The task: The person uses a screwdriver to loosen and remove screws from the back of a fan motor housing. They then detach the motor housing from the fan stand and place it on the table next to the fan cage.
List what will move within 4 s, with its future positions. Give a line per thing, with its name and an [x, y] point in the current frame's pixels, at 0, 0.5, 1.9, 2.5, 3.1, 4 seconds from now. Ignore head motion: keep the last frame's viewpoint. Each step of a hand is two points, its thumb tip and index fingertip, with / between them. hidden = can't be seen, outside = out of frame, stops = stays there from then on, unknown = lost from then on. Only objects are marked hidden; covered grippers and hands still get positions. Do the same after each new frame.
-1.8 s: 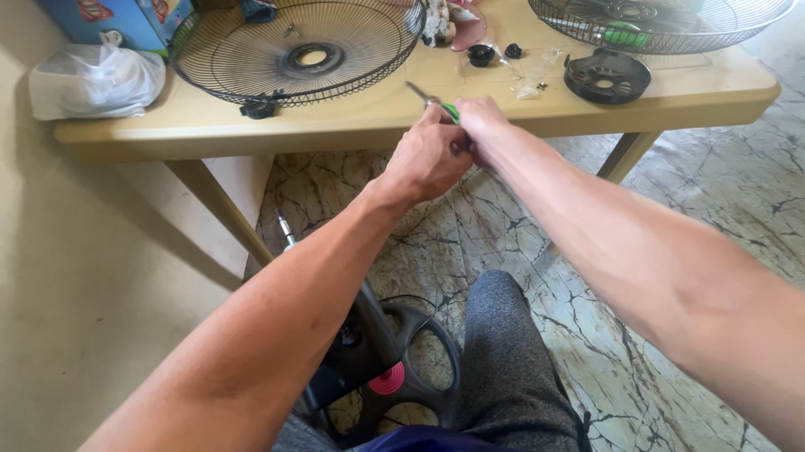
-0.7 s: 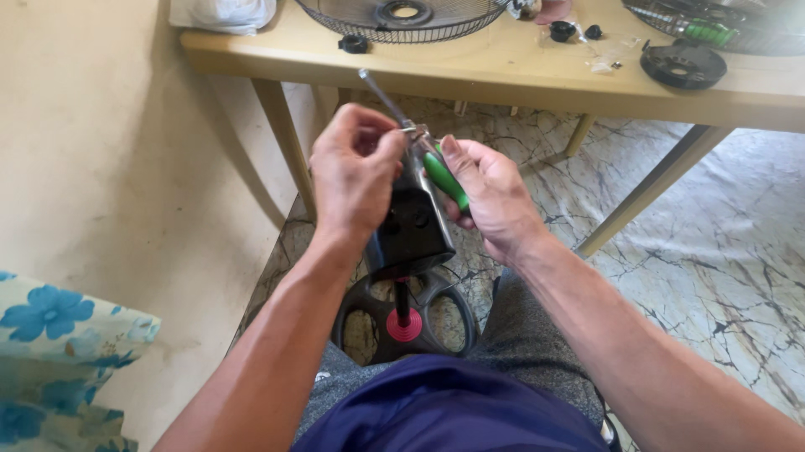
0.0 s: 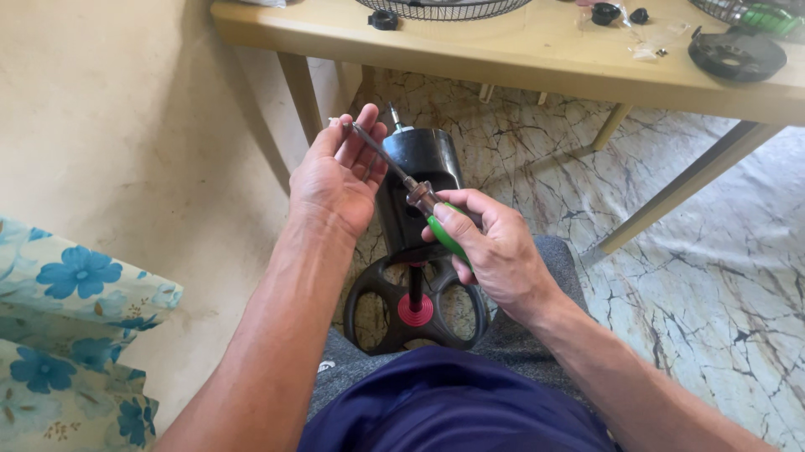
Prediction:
green-handled screwdriver: [425, 201] [436, 202] [472, 207] [480, 155] [491, 173] [515, 247]
small silver screw: [335, 121] [349, 119] [426, 100] [435, 60] [456, 108] [481, 165]
left hand: [335, 121]/[344, 122] [349, 118]/[361, 118] [427, 112]/[440, 115] [434, 73]/[447, 73] [445, 91]/[458, 91] [480, 172]/[488, 174]
right hand: [441, 211]/[426, 204] [451, 216]/[440, 203] [442, 219]/[445, 191] [453, 166]/[463, 130] [463, 181]/[473, 145] [505, 227]/[497, 211]

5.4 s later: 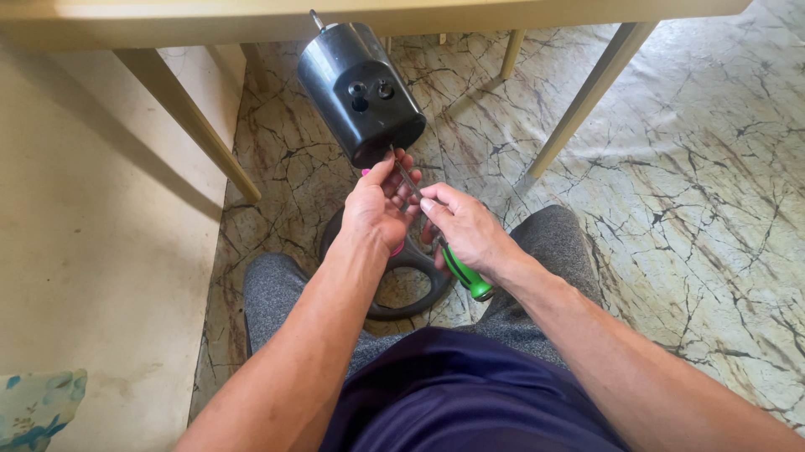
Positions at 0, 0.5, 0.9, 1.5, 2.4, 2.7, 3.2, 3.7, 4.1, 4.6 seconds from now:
green-handled screwdriver: [443, 239] [446, 239] [447, 241] [447, 245] [445, 230] [446, 230] [431, 225] [430, 222] [442, 210] [441, 208]
small silver screw: [391, 149] [395, 146] [398, 145] [394, 149] [394, 139] [394, 141] [387, 137] [392, 132] stops
left hand: [388, 154]/[396, 154] [394, 153]/[402, 153] [393, 154]/[396, 160] [338, 121]/[360, 132] [338, 92]/[356, 117] [329, 97]/[356, 117] [335, 92]/[360, 112] [342, 95]/[347, 120] [353, 98]/[344, 120] [352, 99]/[345, 121]
right hand: [428, 203]/[415, 206] [422, 190]/[419, 166] [417, 186]/[408, 146] [418, 186]/[405, 151] [421, 179]/[405, 144] [420, 179]/[402, 145] [404, 172]/[395, 139] [410, 168]/[401, 137] [417, 161]/[403, 130] [415, 157]/[402, 129]

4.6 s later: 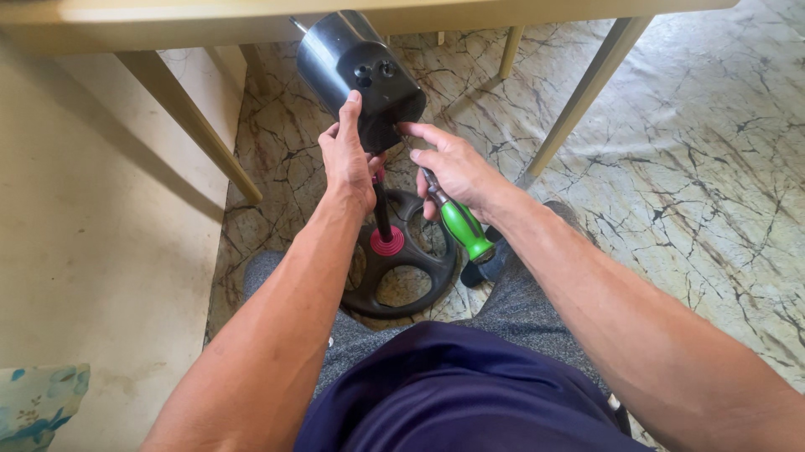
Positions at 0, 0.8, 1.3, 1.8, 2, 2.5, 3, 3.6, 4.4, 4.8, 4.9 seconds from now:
green-handled screwdriver: [444, 203] [466, 202] [449, 202] [447, 201] [451, 203] [456, 188] [459, 193] [462, 196] [475, 213] [466, 223] [463, 228]
left hand: [353, 97]/[347, 119] [350, 105]/[346, 127] [346, 100]/[342, 121] [361, 99]/[327, 76] [368, 77]/[350, 72] [366, 64]/[349, 63] [351, 68]/[335, 57] [364, 72]/[353, 54] [367, 93]/[359, 58] [381, 126]/[374, 121] [390, 131]/[390, 130]
right hand: [417, 153]/[403, 125] [432, 167]/[414, 139] [417, 158]/[402, 133] [414, 156]/[396, 132] [416, 159]/[399, 132] [419, 148]/[401, 125] [423, 156]/[405, 129] [424, 160]/[402, 132] [440, 175]/[417, 147] [435, 177]/[407, 149] [429, 181]/[403, 152]

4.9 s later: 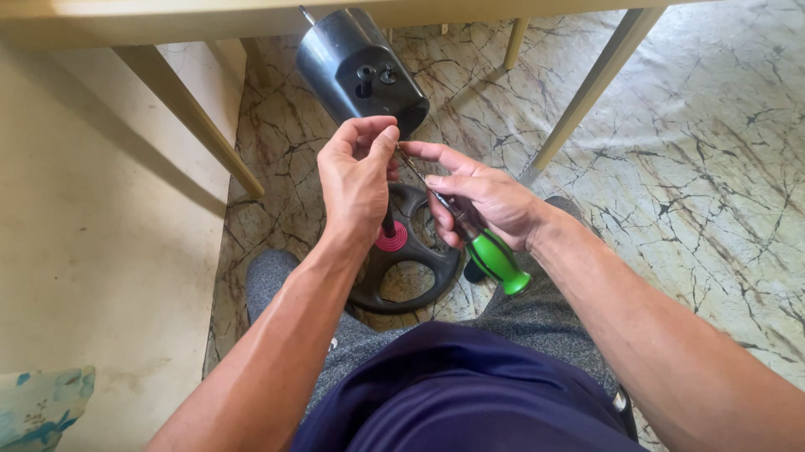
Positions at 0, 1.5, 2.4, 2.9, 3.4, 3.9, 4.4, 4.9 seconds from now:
green-handled screwdriver: [468, 225] [444, 138] [443, 144] [443, 143] [454, 102] [435, 83] [445, 97] [445, 105]
small silver screw: hidden [425, 72] [433, 82] [432, 81] [396, 64] [388, 62] [392, 67] [393, 69]
left hand: [394, 126]/[394, 125] [400, 133]/[324, 60] [408, 132]/[375, 66] [410, 131]/[385, 62] [411, 135]/[386, 62] [410, 131]/[383, 56] [407, 138]/[376, 69] [398, 154]/[332, 68]
right hand: [433, 177]/[407, 147] [431, 76]/[433, 89] [439, 80]/[439, 94] [439, 78]/[439, 93] [407, 65]/[414, 64] [394, 66]/[410, 67] [400, 70]/[410, 73] [400, 74]/[409, 76]

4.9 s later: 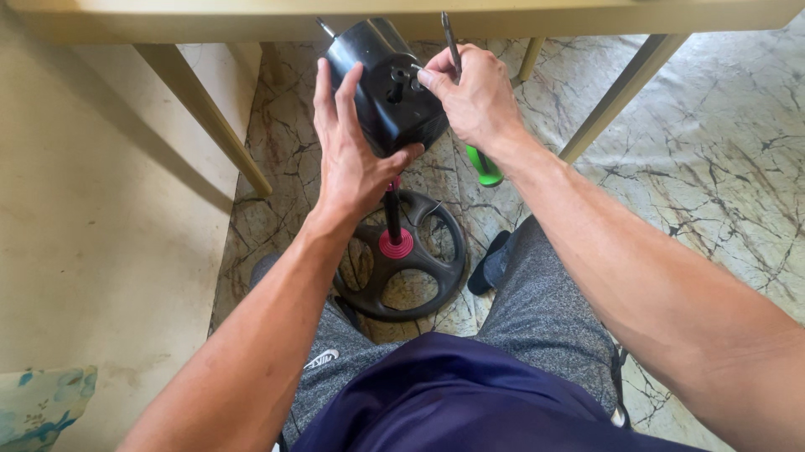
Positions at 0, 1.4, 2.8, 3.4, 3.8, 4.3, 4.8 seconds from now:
green-handled screwdriver: [468, 107] [482, 166] [447, 184] [451, 178] [438, 185] [442, 190] [454, 198]
small silver screw: [416, 68] [445, 110] [423, 136] [421, 137] [423, 142] [425, 148] hidden
left hand: [417, 155]/[355, 65] [388, 76]/[374, 61] [398, 85]/[380, 74] [391, 87]/[374, 76] [392, 94]/[376, 84] [393, 105]/[377, 89] [396, 99]/[379, 75]
right hand: [424, 73]/[432, 75] [450, 120]/[446, 121] [428, 144]/[427, 138] [430, 139]/[433, 137] [427, 141]/[432, 139] [433, 151]/[440, 147] [449, 145]/[437, 148]

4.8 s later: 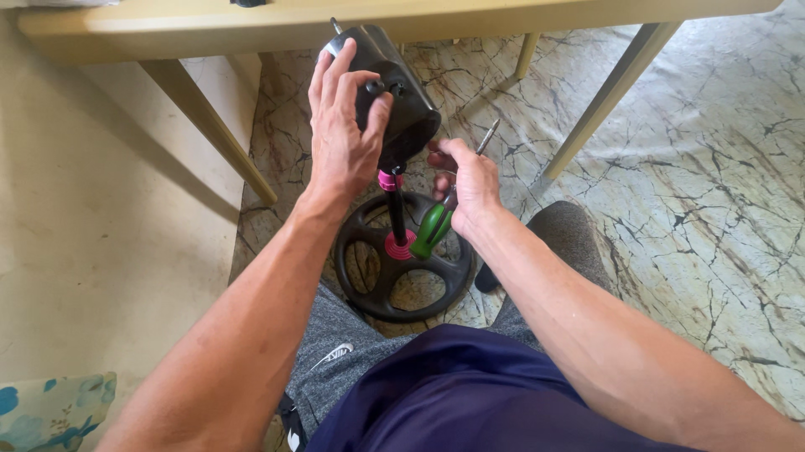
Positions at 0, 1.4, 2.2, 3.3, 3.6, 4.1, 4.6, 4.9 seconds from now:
green-handled screwdriver: [453, 195] [466, 169] [479, 163] [440, 131] [424, 126] [419, 116] [424, 111] [426, 106]
black fan motor housing with stand: [381, 93] [365, 83] [376, 90] [342, 66] [334, 62] [326, 58] [333, 53] [335, 48]
left hand: [391, 102]/[373, 79] [398, 137]/[401, 139] [405, 152]/[409, 157] [351, 69]/[272, 60] [326, 52]/[267, 41] [315, 31]/[259, 36] [300, 13]/[262, 32] [296, 7]/[265, 30]
right hand: [444, 143]/[434, 147] [431, 114]/[428, 146] [441, 103]/[447, 140] [395, 65]/[415, 107] [372, 60]/[397, 107] [365, 43]/[390, 95] [371, 34]/[395, 88] [368, 26]/[394, 83]

